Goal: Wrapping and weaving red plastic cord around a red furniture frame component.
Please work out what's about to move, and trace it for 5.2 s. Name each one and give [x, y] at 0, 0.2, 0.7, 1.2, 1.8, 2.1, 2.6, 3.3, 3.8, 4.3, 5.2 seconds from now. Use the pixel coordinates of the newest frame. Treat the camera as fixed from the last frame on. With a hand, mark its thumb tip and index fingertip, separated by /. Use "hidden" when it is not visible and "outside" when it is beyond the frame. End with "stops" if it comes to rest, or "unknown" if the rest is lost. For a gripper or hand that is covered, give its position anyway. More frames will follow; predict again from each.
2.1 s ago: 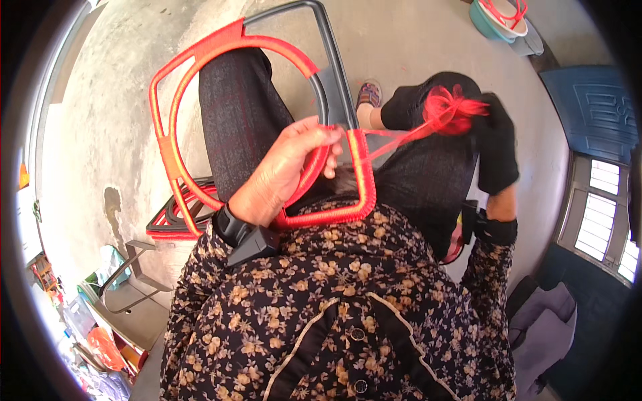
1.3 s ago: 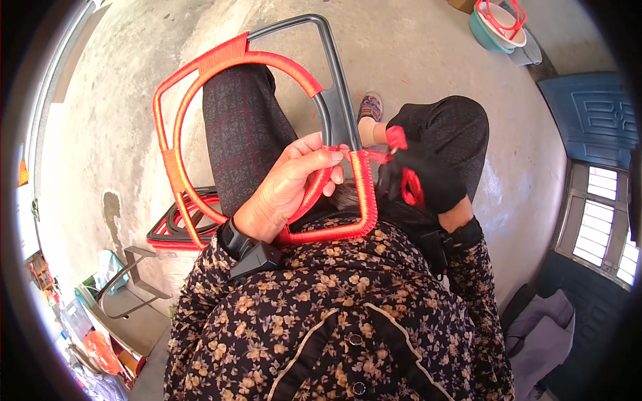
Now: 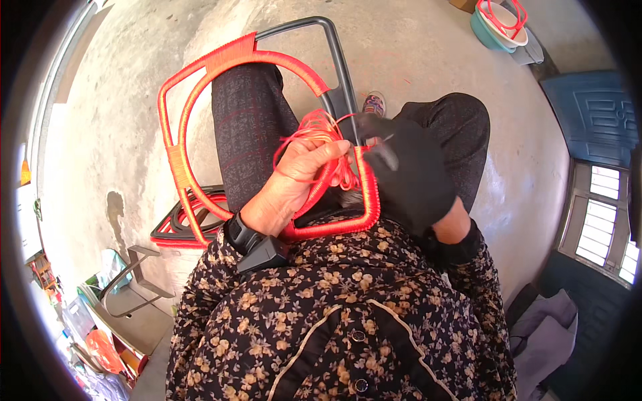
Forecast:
bundle of red plastic cord: [323, 142] [326, 140] [321, 141] [511, 145] [414, 137] [430, 152] [452, 150] [341, 171] [426, 115] [406, 152] [420, 151]
left hand: [342, 143]/[346, 152] [350, 147]/[350, 154] [348, 157]/[350, 146] [346, 148]/[351, 144] [354, 148]/[351, 149] [359, 147]/[355, 148] [344, 147]/[345, 142] [340, 147]/[349, 145] [335, 138]/[342, 142] [354, 141]/[357, 149] [329, 133]/[336, 141]
right hand: [363, 156]/[344, 126] [398, 138]/[392, 116] [376, 164]/[366, 159] [505, 145]/[509, 124] [405, 154]/[394, 147] [432, 152]/[427, 146] [443, 157]/[443, 147] [382, 129]/[375, 107] [453, 109]/[453, 101] [400, 147]/[395, 126] [420, 122]/[413, 128]

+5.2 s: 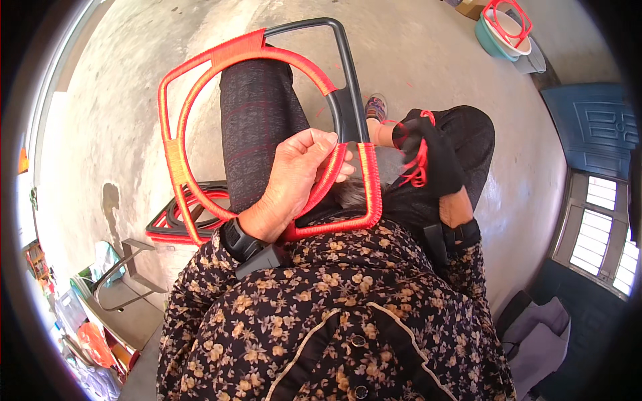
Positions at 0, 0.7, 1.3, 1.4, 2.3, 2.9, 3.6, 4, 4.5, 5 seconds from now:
bundle of red plastic cord: [419, 155] [306, 123] [298, 119] [299, 119] [449, 158] [406, 150] [383, 152] [382, 152] [388, 163] [520, 179]
left hand: [329, 134]/[336, 143] [323, 128]/[339, 133] [318, 120]/[321, 123] [324, 127]/[329, 129] [339, 138]/[339, 129] [366, 143]/[364, 141] [338, 148]/[330, 137] [339, 149]/[327, 144] [338, 142]/[336, 152] [335, 140]/[338, 151]
right hand: [421, 126]/[413, 132] [386, 128]/[376, 115] [351, 155]/[339, 140] [351, 146]/[342, 136] [436, 141]/[425, 133] [393, 146]/[393, 152] [365, 134]/[367, 145] [365, 136]/[369, 146] [373, 149]/[376, 158] [536, 169]/[532, 160]

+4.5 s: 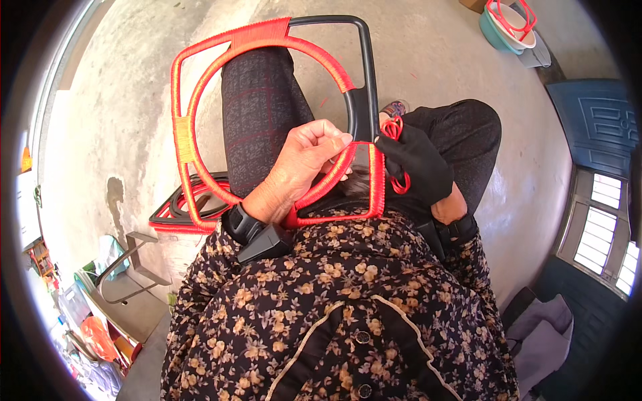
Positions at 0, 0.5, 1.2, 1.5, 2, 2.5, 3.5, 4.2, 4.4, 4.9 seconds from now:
bundle of red plastic cord: [396, 155] [528, 175] [327, 119] [394, 120] [486, 158] [420, 155] [421, 143] [322, 112] [322, 110] [326, 106]
left hand: [346, 134]/[343, 144] [342, 132]/[346, 143] [338, 128]/[340, 124] [341, 130]/[337, 132] [345, 128]/[345, 139] [347, 129]/[342, 127] [348, 131]/[345, 143] [341, 128]/[345, 131] [342, 124]/[347, 128] [339, 121]/[341, 128]
right hand: [381, 141]/[384, 150] [544, 165]/[540, 155] [375, 128]/[382, 92] [404, 131]/[401, 103] [486, 128]/[474, 117] [410, 147]/[400, 151] [425, 124]/[420, 125] [393, 120]/[386, 109] [391, 118]/[380, 110] [433, 103]/[429, 89]

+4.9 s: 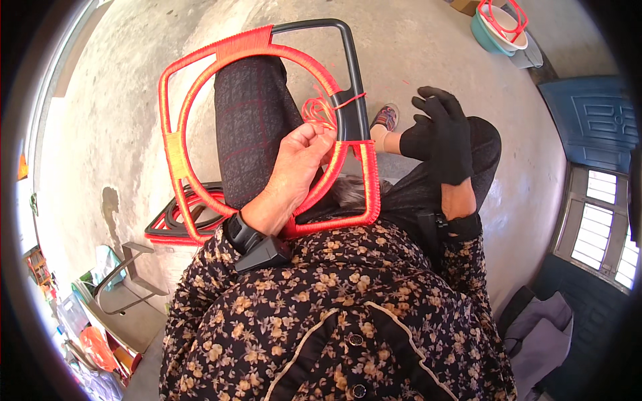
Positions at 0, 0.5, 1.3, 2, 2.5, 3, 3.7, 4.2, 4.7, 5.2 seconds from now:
bundle of red plastic cord: [319, 114] [315, 112] [420, 153] [493, 165] [357, 166] [327, 130] [411, 145] [405, 141] [449, 151] [340, 99]
left hand: [332, 129]/[334, 135] [324, 125]/[331, 122] [338, 140]/[337, 135] [340, 135]/[343, 144] [338, 141]/[343, 140] [339, 135]/[338, 132] [338, 133]/[340, 134] [345, 136]/[344, 143] [343, 136]/[343, 146] [325, 125]/[334, 127]
right hand: [423, 109]/[419, 95] [367, 145]/[357, 138] [411, 150]/[408, 130] [505, 140]/[493, 127] [364, 169]/[362, 148] [345, 139]/[339, 116] [400, 149]/[395, 129] [409, 116]/[405, 131] [445, 117]/[432, 117] [390, 113]/[393, 99]

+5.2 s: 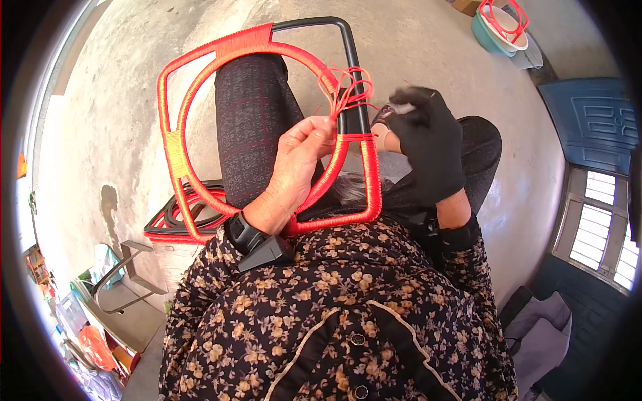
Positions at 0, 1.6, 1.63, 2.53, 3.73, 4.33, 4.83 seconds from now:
bundle of red plastic cord: [343, 97] [464, 145] [473, 144] [324, 123] [455, 132] [343, 97] [429, 117]
left hand: [328, 123]/[336, 126] [345, 131]/[346, 141] [344, 132]/[345, 141] [330, 128]/[330, 119] [331, 129]/[338, 137] [335, 126]/[340, 131] [336, 124]/[342, 121]
right hand: [393, 113]/[396, 98] [452, 143]/[442, 135] [459, 140]/[449, 132] [369, 126]/[374, 94] [454, 120]/[456, 112] [369, 129]/[362, 127] [433, 132]/[425, 119]

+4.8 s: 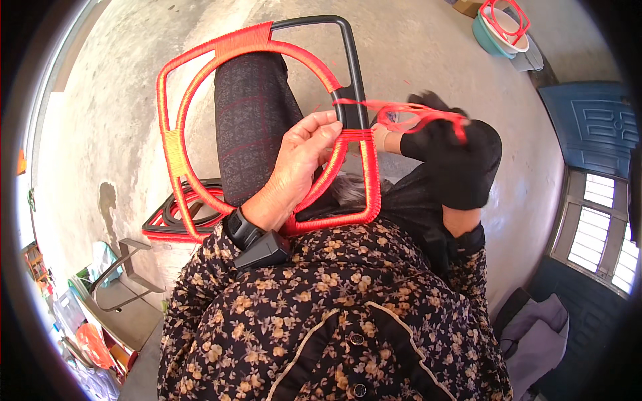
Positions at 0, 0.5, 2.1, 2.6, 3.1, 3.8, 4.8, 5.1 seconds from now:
square frame with inner ring, partly wrapped in red: [266, 126] [266, 127] [266, 132] [241, 149] [242, 179] [260, 151] [238, 157] [238, 157]
bundle of red plastic cord: [426, 117] [408, 144] [386, 157] [376, 156] [375, 169] [375, 140] [360, 167] [349, 153]
left hand: [333, 125]/[340, 121] [339, 133]/[336, 130] [336, 130]/[336, 125] [104, 308]/[43, 204] unknown
right hand: [431, 132]/[422, 119] [402, 150]/[402, 142] [367, 146]/[361, 151] [361, 145]/[357, 146] [352, 130]/[352, 109] [361, 149]/[353, 146] [398, 249]/[403, 248] [390, 239]/[397, 236]

